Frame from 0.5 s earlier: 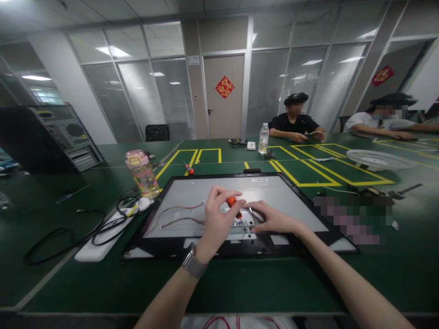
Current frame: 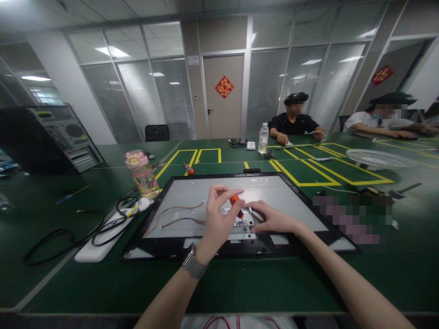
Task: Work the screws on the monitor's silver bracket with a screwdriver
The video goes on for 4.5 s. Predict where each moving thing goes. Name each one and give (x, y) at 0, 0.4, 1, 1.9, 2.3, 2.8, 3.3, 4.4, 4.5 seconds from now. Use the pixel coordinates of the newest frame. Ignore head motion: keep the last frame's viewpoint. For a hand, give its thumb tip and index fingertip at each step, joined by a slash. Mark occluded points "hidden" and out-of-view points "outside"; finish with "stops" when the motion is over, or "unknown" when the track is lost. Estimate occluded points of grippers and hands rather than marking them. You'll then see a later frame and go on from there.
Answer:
left hand: (239, 198)/(242, 192) (234, 196)/(239, 188) (239, 199)/(242, 194) (231, 194)/(237, 188) (228, 192)/(235, 187) (232, 194)/(237, 189) stops

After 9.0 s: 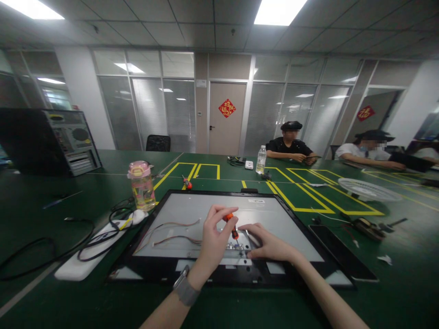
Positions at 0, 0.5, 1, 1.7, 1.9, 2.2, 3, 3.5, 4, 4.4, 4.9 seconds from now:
orange and black screwdriver: (233, 230) (232, 228) (233, 230) (234, 227) (233, 229) (232, 230) (232, 228) (233, 227) (235, 229) (233, 227) (222, 218)
left hand: (232, 216)/(237, 210) (227, 213)/(234, 206) (231, 215)/(235, 208) (228, 214)/(234, 205) (234, 218)/(237, 209) (231, 216)/(235, 208) (230, 215)/(235, 208) (228, 214)/(233, 203) (236, 220)/(240, 210) (235, 220)/(236, 206) (222, 210)/(216, 198)

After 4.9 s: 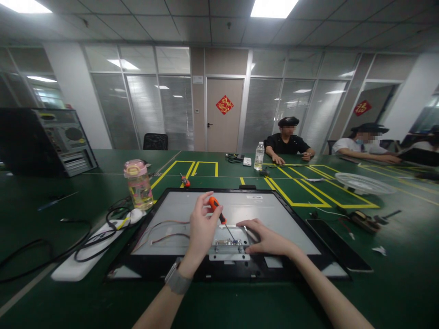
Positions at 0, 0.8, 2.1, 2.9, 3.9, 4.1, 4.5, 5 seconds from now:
orange and black screwdriver: (220, 215) (213, 215) hidden (212, 219) stops

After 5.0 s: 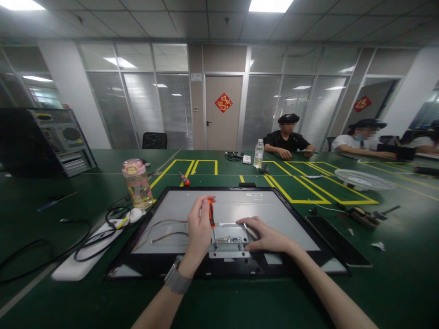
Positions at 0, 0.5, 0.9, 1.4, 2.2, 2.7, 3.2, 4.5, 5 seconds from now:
left hand: (207, 200)/(215, 200) (210, 200)/(214, 200) (214, 201)/(216, 202) (216, 204)/(218, 200) (215, 203)/(218, 199) (214, 203)/(217, 199) (209, 202)/(217, 199) stops

